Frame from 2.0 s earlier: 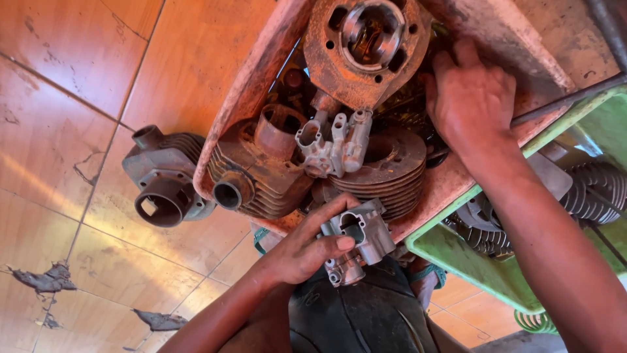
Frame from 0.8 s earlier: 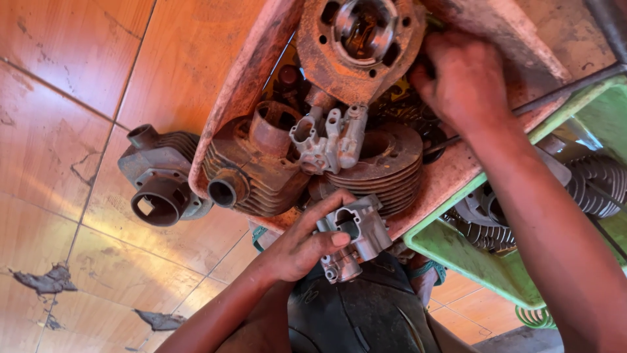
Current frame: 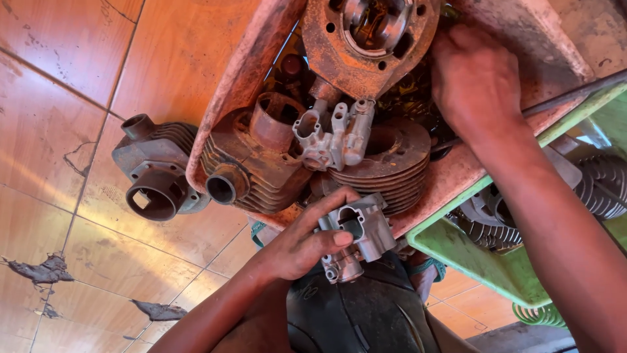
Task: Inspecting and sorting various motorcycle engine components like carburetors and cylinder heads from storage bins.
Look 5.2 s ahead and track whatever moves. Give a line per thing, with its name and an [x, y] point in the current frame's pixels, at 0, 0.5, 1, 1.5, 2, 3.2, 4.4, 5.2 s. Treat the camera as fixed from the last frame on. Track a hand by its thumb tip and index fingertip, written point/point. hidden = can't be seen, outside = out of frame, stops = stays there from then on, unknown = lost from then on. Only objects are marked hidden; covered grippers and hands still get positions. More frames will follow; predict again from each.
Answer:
grey metal carburetor body: [356, 237] [357, 236] [356, 240] [357, 252] [360, 257] [425, 281] [411, 253] [418, 255]
short screw with spring: hidden hidden hidden [490, 220] [496, 341] [447, 295] hidden hidden
left hand: [349, 232]/[361, 216] [346, 230]/[360, 199] [348, 233]/[364, 211] [343, 255]/[359, 219] [342, 260]/[370, 231] [436, 316]/[414, 258] [409, 288]/[399, 246] [408, 287]/[417, 267]
right hand: [456, 68]/[443, 67] [442, 52]/[447, 46] [440, 84]/[449, 84] [483, 239]/[488, 211] outside/[496, 331] [451, 301]/[454, 293] [454, 290]/[455, 282] [471, 294]/[473, 288]

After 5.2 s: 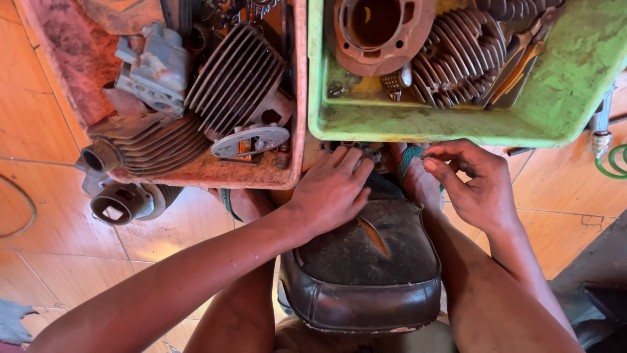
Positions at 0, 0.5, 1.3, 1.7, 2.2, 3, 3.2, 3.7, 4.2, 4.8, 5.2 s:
grey metal carburetor body: [359, 153] hidden hidden hidden hidden [343, 169] [344, 170] [341, 191] [351, 208] stops
short screw with spring: hidden [394, 96] hidden hidden hidden hidden hidden [389, 195] [377, 209] [358, 232] [358, 239]
left hand: [367, 190]/[366, 165] [354, 155]/[385, 149] [344, 159]/[359, 148] [330, 171]/[345, 161] [317, 158]/[362, 147] [327, 190]/[344, 171] [334, 201]/[344, 172] [334, 223]/[333, 191] [337, 221]/[347, 230] [332, 220]/[338, 237] [330, 218]/[340, 236]
right hand: [430, 160]/[432, 154] [413, 111]/[411, 116] [403, 107]/[410, 113] [414, 110]/[417, 109] [422, 119]/[429, 110] [395, 166]/[393, 156] [387, 174]/[382, 168] [398, 206]/[388, 186] [376, 249]/[358, 237] [373, 250]/[369, 233] [374, 253]/[369, 239]

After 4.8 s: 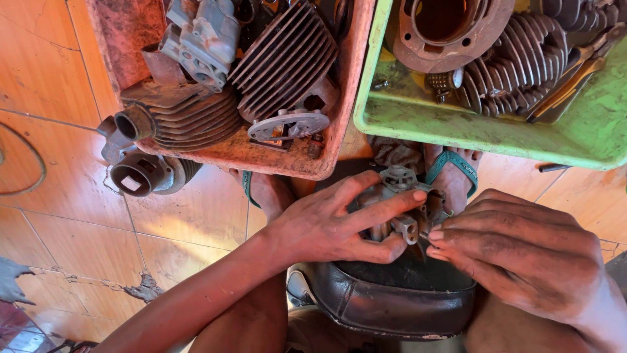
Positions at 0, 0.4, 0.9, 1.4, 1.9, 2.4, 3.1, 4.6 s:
grey metal carburetor body: [404, 205] [405, 206] [403, 203] [399, 206] [410, 252] [390, 206] [342, 163] [245, 141]
short screw with spring: [424, 236] [423, 244] [421, 238] [465, 229] [498, 210] [476, 207] [453, 191] hidden
left hand: [380, 219]/[389, 238] [379, 217]/[392, 237] [385, 215]/[390, 235] [380, 231]/[392, 230] [384, 281]/[383, 280] [379, 234]/[374, 213] [338, 198]/[328, 162] [228, 153]/[246, 146]
right hand: [440, 257]/[437, 239] [440, 260]/[436, 245] [431, 258]/[431, 234] [462, 251]/[477, 221] [500, 219]/[507, 207] [478, 221]/[486, 202] [457, 205]/[467, 184] outside

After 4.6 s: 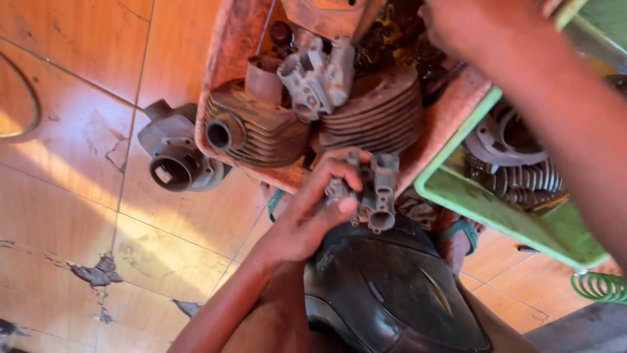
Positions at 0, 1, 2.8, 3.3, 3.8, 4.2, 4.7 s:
grey metal carburetor body: [364, 190] [348, 177] [347, 173] [345, 172] [346, 172] [346, 181] [367, 239]
crumpled oily black piece: hidden hidden [275, 10] [268, 30] stops
left hand: [350, 199]/[356, 192] [333, 180]/[343, 182] [333, 177]/[341, 180] [330, 175]/[338, 179] [330, 175]/[341, 178] [336, 188]/[339, 190] [374, 272]/[355, 238]
right hand: [432, 9]/[438, 12] [451, 1]/[441, 5] [413, 34]/[402, 8] [424, 46]/[424, 41] [434, 28]/[425, 37] [424, 46]/[425, 33] [460, 228]/[444, 201]

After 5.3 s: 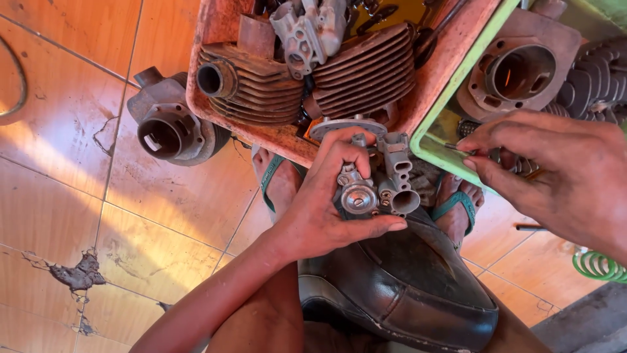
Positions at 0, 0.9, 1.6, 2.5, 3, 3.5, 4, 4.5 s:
grey metal carburetor body: [377, 176] [373, 174] [373, 173] [361, 167] [363, 168] [371, 183] [377, 183] [394, 184]
long thin screw: [457, 148] [409, 184] [410, 180] [428, 210] [431, 212] [428, 193] [425, 189] hidden
left hand: [399, 223]/[363, 179] [391, 204]/[361, 183] [393, 209]/[365, 180] [375, 203]/[343, 158] [357, 187]/[349, 158] [382, 216]/[361, 184] [386, 222]/[372, 193] [385, 207]/[391, 220]
right hand: [468, 165]/[469, 153] [422, 212]/[416, 199] [423, 205]/[421, 187] [448, 236]/[439, 215] [454, 238]/[443, 217] [449, 218]/[437, 190] [445, 213]/[433, 188] [469, 234]/[457, 205]

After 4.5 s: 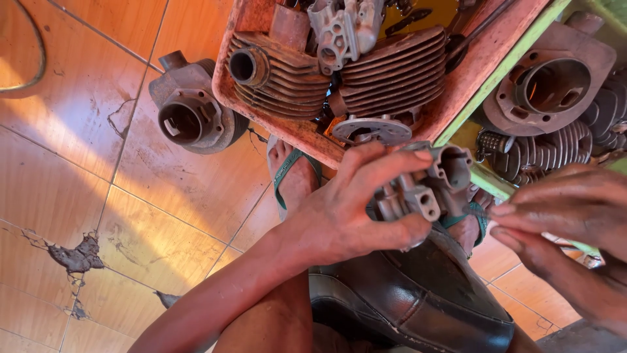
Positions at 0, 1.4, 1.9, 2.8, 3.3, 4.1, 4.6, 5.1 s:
grey metal carburetor body: [423, 188] [420, 195] [419, 194] [414, 187] [410, 188] [411, 190] [409, 190] [419, 191]
long thin screw: hidden hidden [458, 228] [461, 220] [456, 224] [457, 228] [455, 230] [468, 238]
left hand: [409, 210]/[419, 224] [407, 218]/[420, 234] [403, 221]/[419, 233] [407, 212]/[420, 225] [404, 211]/[411, 229] [398, 213]/[413, 230] [415, 215]/[414, 230] [416, 220]/[422, 236]
right hand: [499, 244]/[490, 213] [474, 258]/[459, 231] [488, 262]/[465, 217] [476, 239]/[476, 215] [467, 245]/[478, 230] [469, 247]/[482, 239] [467, 233]/[493, 274] [486, 230]/[499, 280]

